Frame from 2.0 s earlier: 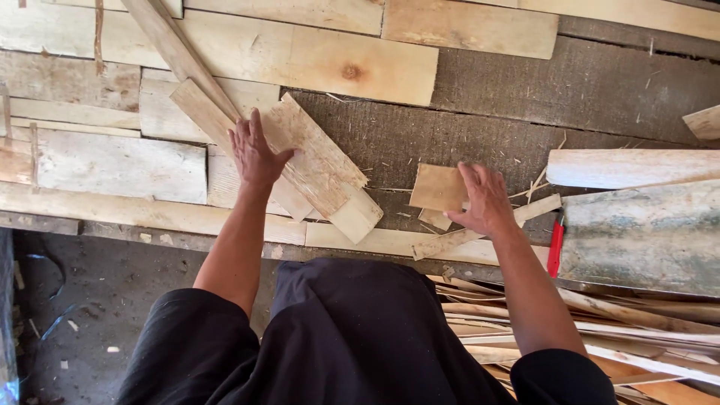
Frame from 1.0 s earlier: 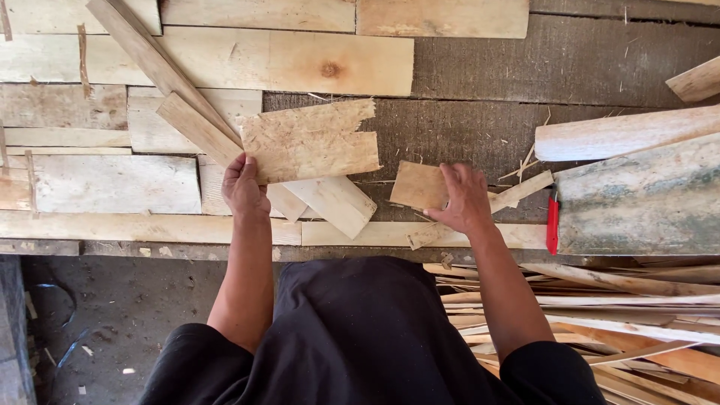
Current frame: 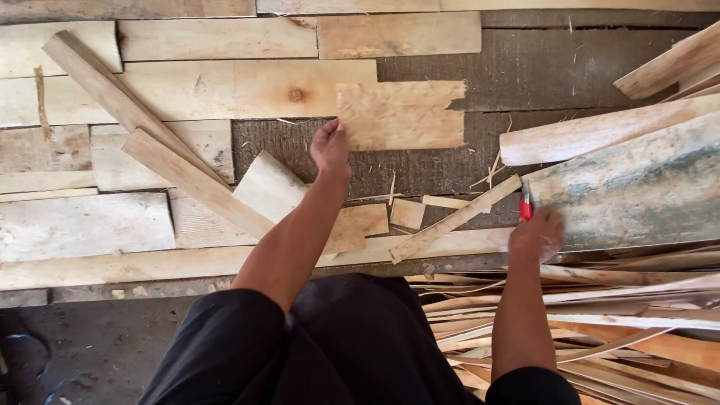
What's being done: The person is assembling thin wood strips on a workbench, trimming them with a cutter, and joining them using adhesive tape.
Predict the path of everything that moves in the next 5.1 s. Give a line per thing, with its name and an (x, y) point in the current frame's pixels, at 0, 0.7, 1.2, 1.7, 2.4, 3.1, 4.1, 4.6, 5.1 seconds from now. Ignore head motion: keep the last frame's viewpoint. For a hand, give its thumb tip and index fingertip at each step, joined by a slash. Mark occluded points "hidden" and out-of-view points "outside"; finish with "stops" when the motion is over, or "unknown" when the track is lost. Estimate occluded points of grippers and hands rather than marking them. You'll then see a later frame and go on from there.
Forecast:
wide veneer piece with a jagged notched end: (401, 115) (416, 80) (427, 82) (426, 83) (454, 70) (462, 103) (423, 88) stops
red utility cutter: (526, 210) (516, 203) (483, 143) (478, 123) (484, 108) (524, 68) (477, 115) (478, 117) (431, 89)
left hand: (342, 124)/(338, 121) (370, 93)/(367, 86) (374, 99)/(374, 86) (370, 96)/(371, 66) (368, 98)/(364, 69) (401, 100)/(399, 88) (346, 92)/(370, 75) (353, 92)/(365, 79) (360, 101)/(363, 75)
right hand: (522, 219)/(546, 211) (511, 215)/(526, 211) (479, 128)/(488, 122) (472, 106)/(483, 110) (498, 95)/(492, 95) (534, 85)/(512, 60) (471, 100)/(482, 101) (472, 105)/(484, 106) (430, 106)/(429, 95)

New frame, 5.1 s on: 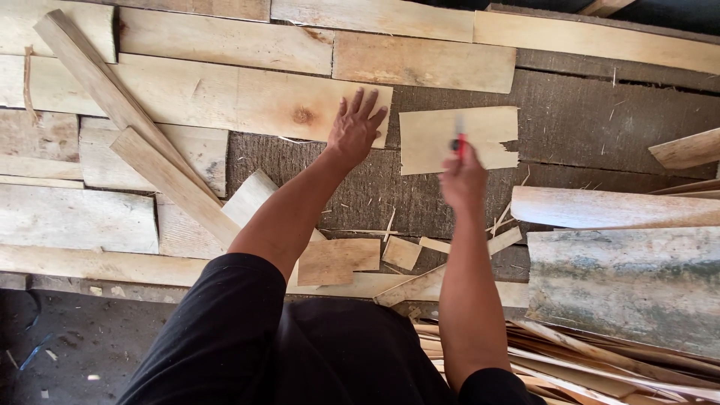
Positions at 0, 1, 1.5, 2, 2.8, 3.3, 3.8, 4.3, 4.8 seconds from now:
red utility cutter: (460, 147) (384, 117) (386, 124) (393, 114) (391, 110) (390, 122) (393, 125) (391, 145) (393, 113)
left hand: (379, 135)/(385, 107) (367, 143)/(370, 101) stops
right hand: (455, 156)/(455, 141) (384, 126)/(386, 97) (384, 136)/(386, 113) (385, 123)/(393, 99) (386, 119)/(385, 96) (383, 131)/(386, 110) (387, 136)/(388, 114) (389, 161)/(387, 138) (384, 119)/(390, 98)

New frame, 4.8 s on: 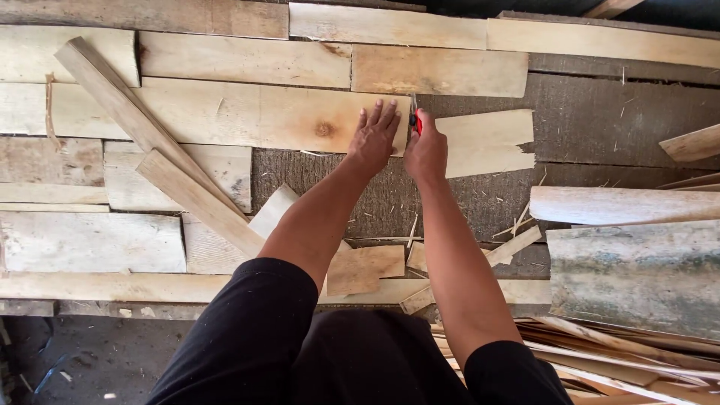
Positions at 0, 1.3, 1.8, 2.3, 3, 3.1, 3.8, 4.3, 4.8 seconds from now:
wide veneer piece with a jagged notched end: (477, 144) (477, 144) (477, 144) (477, 144) (477, 144) (477, 144) (477, 151) (479, 140) (464, 134)
red utility cutter: (417, 124) (421, 152) (415, 124) (419, 171) (426, 229) stops
left hand: (394, 152)/(398, 111) (394, 152)/(397, 112) (394, 154)/(397, 113) (395, 155)/(399, 115) (391, 160)/(394, 118) (392, 158)/(394, 117) (391, 156)/(396, 114) (392, 157)/(396, 115) (388, 153)/(408, 121)
right hand: (414, 130)/(419, 110) (421, 160)/(418, 146) (415, 131)/(417, 111) (424, 181)/(418, 167) (428, 129)/(411, 87) (432, 135)/(412, 97) (416, 173)/(464, 131) (427, 157)/(434, 143) (474, 158)/(533, 151)

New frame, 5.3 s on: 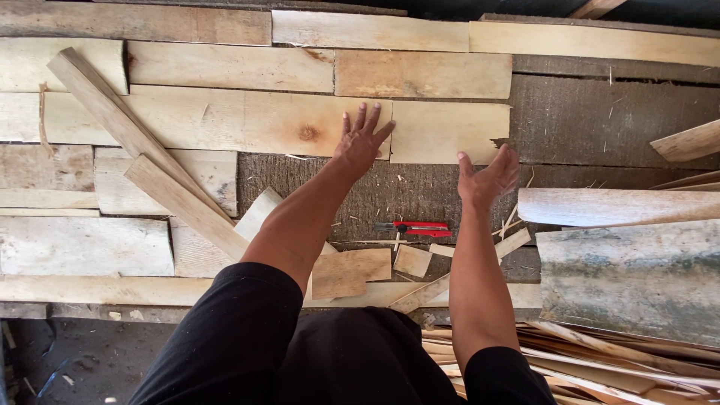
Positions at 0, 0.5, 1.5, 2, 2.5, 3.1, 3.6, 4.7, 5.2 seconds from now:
red utility cutter: (420, 228) (420, 228) (420, 228) (420, 228) (410, 229) (478, 167) (466, 157) (470, 126) (473, 140)
left hand: (379, 154)/(395, 120) (378, 154)/(394, 120) (378, 153)/(393, 117) (377, 153)/(392, 120) (379, 154)/(395, 118) (381, 151)/(397, 120) (431, 147)/(430, 116) (448, 165)/(457, 127) (439, 163)/(458, 127)
right hand: (460, 156)/(511, 145) (491, 150)/(510, 145) (498, 139)/(503, 137) (484, 169)/(481, 168) (417, 241)/(419, 223) (475, 183)/(489, 152) (466, 183)/(475, 152) (469, 150)/(481, 115) (473, 167)/(481, 129)

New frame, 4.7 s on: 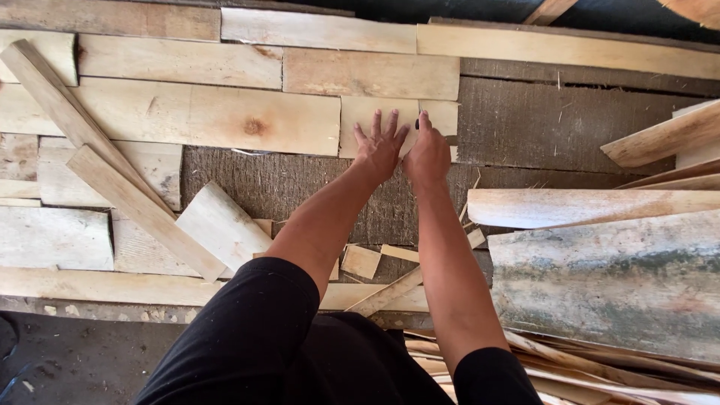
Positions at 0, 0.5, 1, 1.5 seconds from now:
red utility cutter: (420, 124) (420, 137) (420, 156) (416, 175)
right hand: (418, 147)/(428, 112) (420, 163)/(427, 126) (420, 182)/(426, 148) (415, 203)/(420, 170)

